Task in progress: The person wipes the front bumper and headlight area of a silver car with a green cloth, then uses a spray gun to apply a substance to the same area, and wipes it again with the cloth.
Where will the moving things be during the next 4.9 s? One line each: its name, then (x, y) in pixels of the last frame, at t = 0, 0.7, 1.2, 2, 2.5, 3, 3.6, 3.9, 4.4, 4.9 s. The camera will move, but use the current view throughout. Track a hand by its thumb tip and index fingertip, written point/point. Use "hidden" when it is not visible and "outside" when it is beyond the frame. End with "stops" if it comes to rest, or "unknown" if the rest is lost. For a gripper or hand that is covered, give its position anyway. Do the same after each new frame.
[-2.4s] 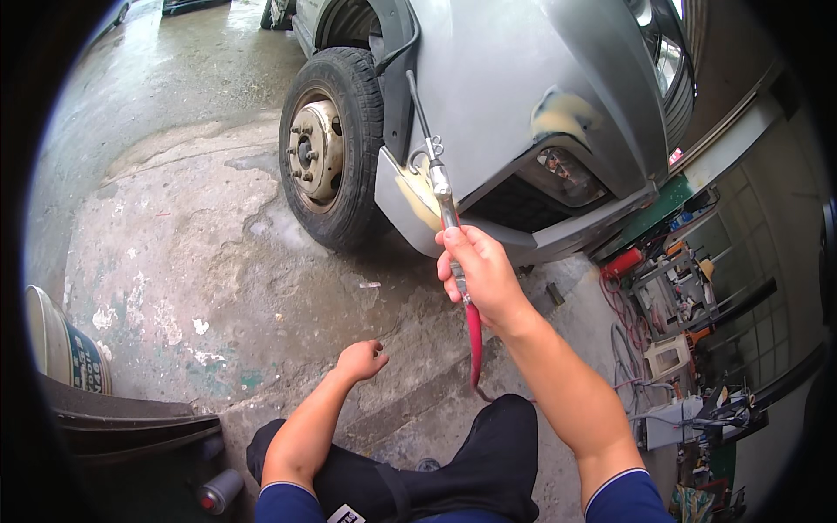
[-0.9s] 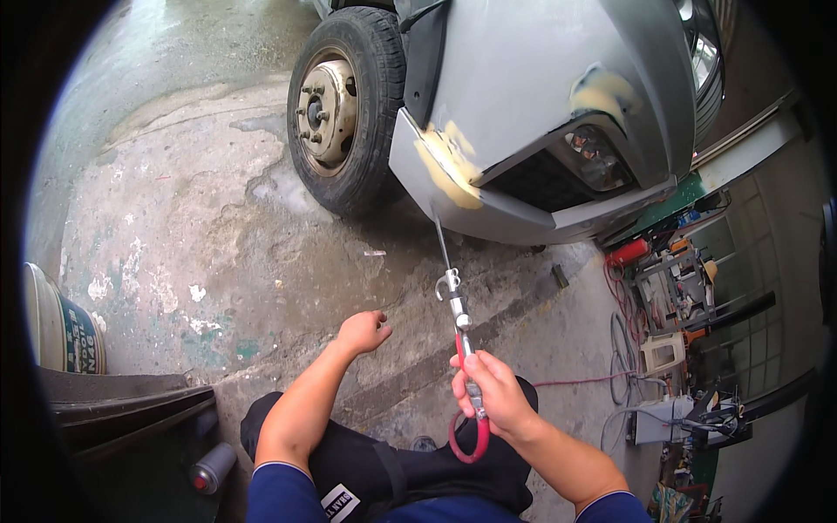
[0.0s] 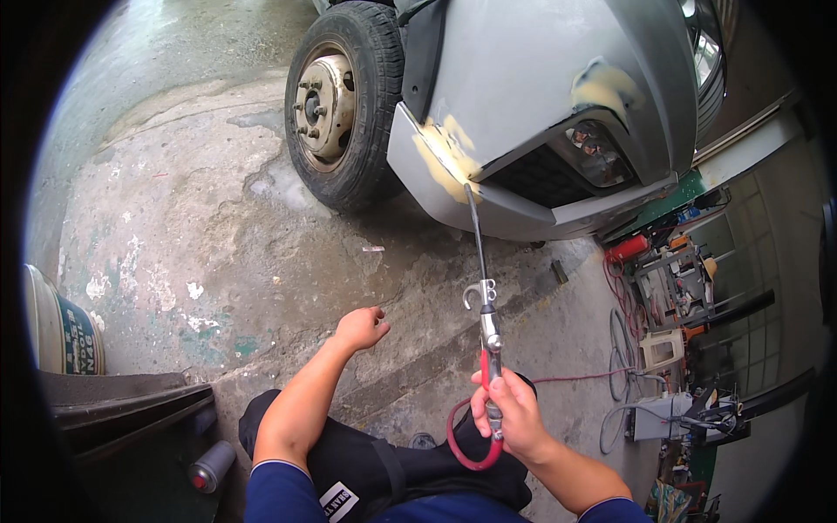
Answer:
air blow gun with red trigger and hose: (490, 333) (505, 327) (497, 330) (495, 352) (495, 335) (496, 325) (498, 326) (500, 326) (498, 319) (509, 306)
right hand: (493, 378)/(472, 379) (502, 375)/(481, 374) (499, 377)/(480, 376) (499, 397)/(480, 397) (500, 380)/(481, 381) (500, 369)/(481, 370) (500, 369)/(482, 371) (501, 370)/(482, 371) (499, 365)/(480, 366) (508, 354)/(488, 354)

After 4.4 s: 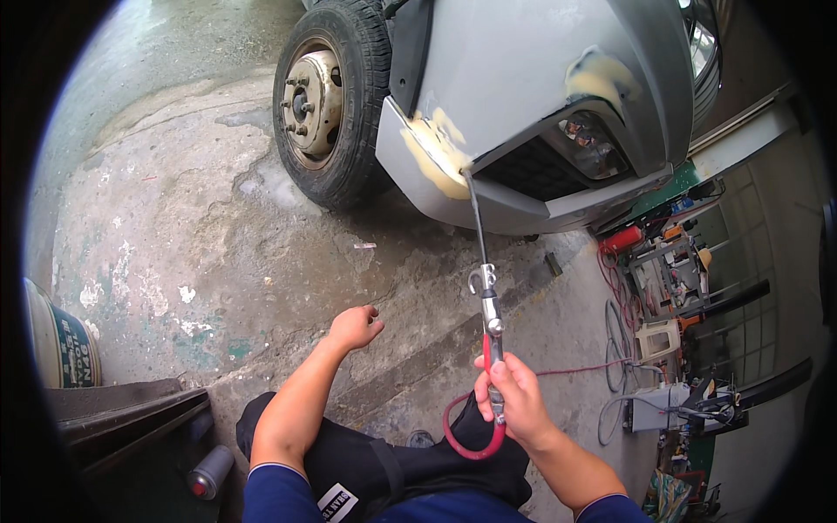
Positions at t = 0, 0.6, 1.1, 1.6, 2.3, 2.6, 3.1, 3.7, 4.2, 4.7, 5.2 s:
air blow gun with red trigger and hose: (493, 316) (503, 303) (480, 286) (476, 255) (500, 224) (451, 256) (430, 223) (440, 261) (476, 312) (461, 312) (437, 299)
right hand: (495, 364)/(476, 364) (503, 352)/(483, 352) (490, 331)/(472, 334) (484, 302)/(466, 308) (497, 277)/(477, 280) (463, 302)/(448, 310) (443, 265)/(429, 276) (448, 305)/(436, 310) (482, 355)/(465, 358) (470, 355)/(455, 360) (448, 337)/(435, 345)

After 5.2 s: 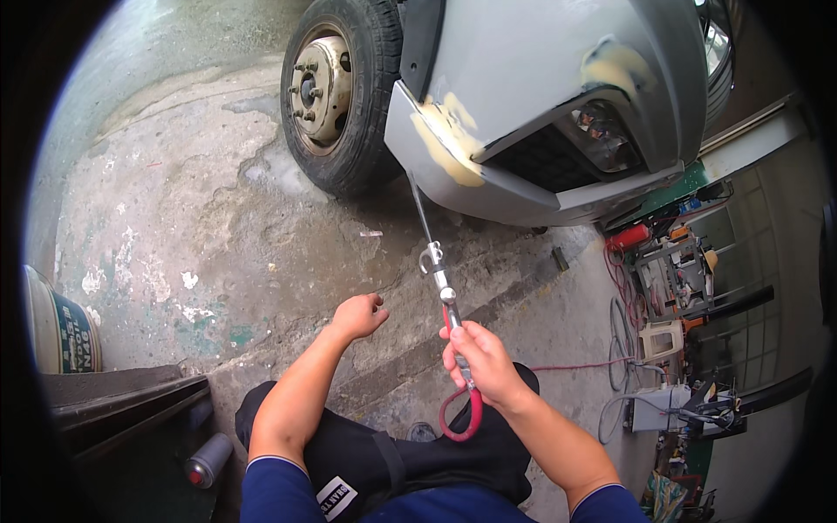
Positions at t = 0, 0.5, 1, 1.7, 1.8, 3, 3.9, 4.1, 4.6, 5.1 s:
air blow gun with red trigger and hose: (445, 288) (440, 267) (439, 279) (531, 332) (530, 333) (528, 320) (531, 335) (544, 333) (570, 314) (584, 308)
right hand: (454, 327)/(441, 335) (450, 307)/(436, 316) (449, 316)/(436, 323) (544, 370)/(517, 377) (543, 372)/(517, 379) (530, 363)/(505, 365) (530, 377)/(509, 377) (545, 371)/(522, 374) (570, 354)/(543, 355) (584, 339)/(561, 340)

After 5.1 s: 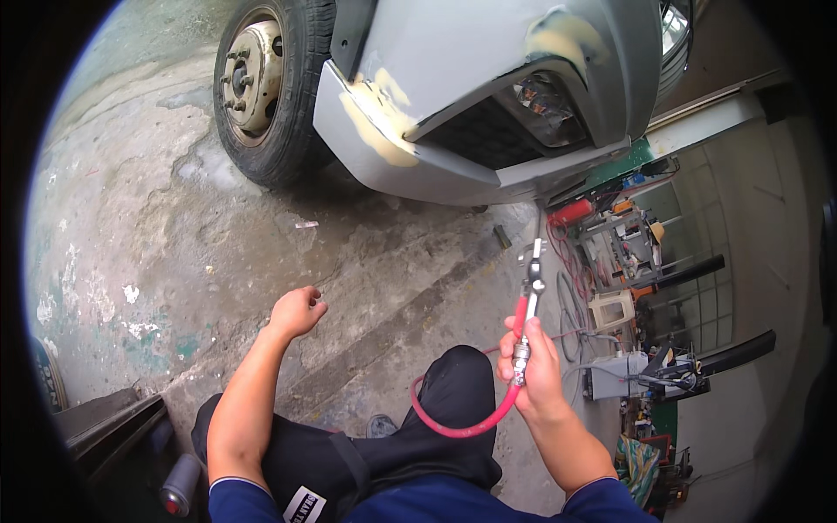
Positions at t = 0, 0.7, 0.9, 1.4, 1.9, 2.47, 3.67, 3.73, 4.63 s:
air blow gun with red trigger and hose: (532, 288) (535, 290) (536, 299) (566, 312) (597, 362) (655, 357) (630, 312) (626, 306) (622, 279)
left hand: (323, 307)/(315, 298) (319, 307)/(311, 299) (317, 317)/(308, 313) (339, 417)/(319, 421) (564, 369)/(502, 365) (645, 285)/(627, 283) (642, 46)/(643, 34) (638, 44)/(638, 31) (627, 29)/(627, 17)
right hand: (535, 319)/(510, 322) (537, 321)/(514, 323) (535, 335)/(514, 334) (571, 341)/(559, 352) (609, 386)/(591, 393) (660, 362)/(649, 372) (631, 309)/(625, 312) (628, 307)/(623, 309) (621, 275)/(619, 279)

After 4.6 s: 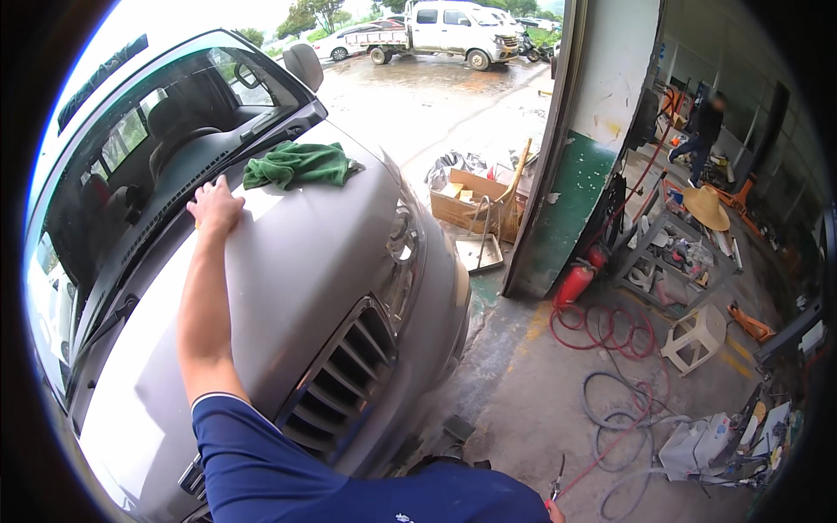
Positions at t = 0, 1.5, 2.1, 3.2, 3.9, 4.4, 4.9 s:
air blow gun with red trigger and hose: (553, 497) outside outside outside outside outside outside
green cloth: (299, 165) outside hidden outside outside outside outside
left hand: (238, 201)/(220, 178) outside unknown
right hand: (552, 492)/(544, 500) outside outside outside outside outside outside

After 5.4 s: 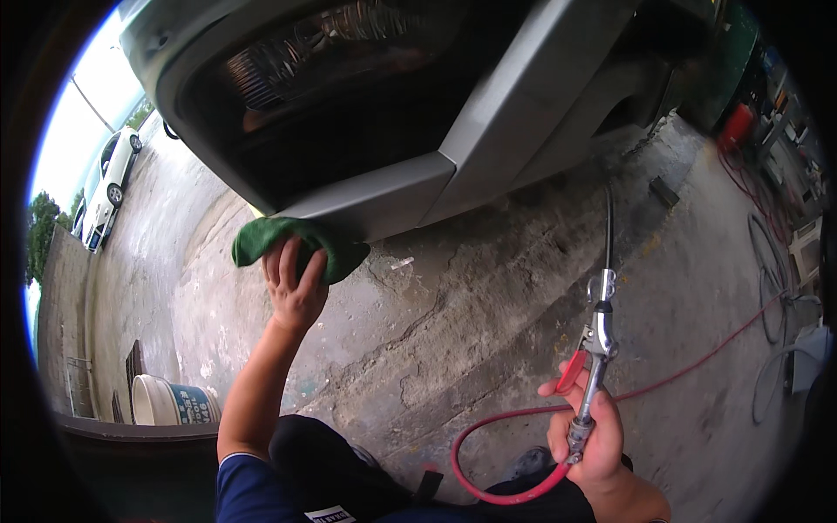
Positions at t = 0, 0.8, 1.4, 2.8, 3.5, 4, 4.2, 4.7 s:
air blow gun with red trigger and hose: (599, 340) (567, 373) (511, 393) (424, 375) (410, 368) (395, 390) (390, 391) (423, 394)
green cloth: (298, 246) (270, 259) (293, 201) (381, 379) (384, 384) (384, 384) (383, 384) (201, 236)
left hand: (316, 262)/(323, 249) (283, 283)/(282, 264) (356, 217)/(341, 175) (376, 357)/(383, 352) (381, 361)/(387, 354) (380, 360)/(388, 354) (379, 359)/(387, 355) (234, 289)/(191, 223)
right hand: (601, 393)/(566, 366) (574, 423)/(536, 394) (520, 454)/(497, 426) (432, 432)/(427, 397) (408, 446)/(411, 390) (394, 461)/(399, 403) (390, 456)/(397, 402) (416, 472)/(420, 399)

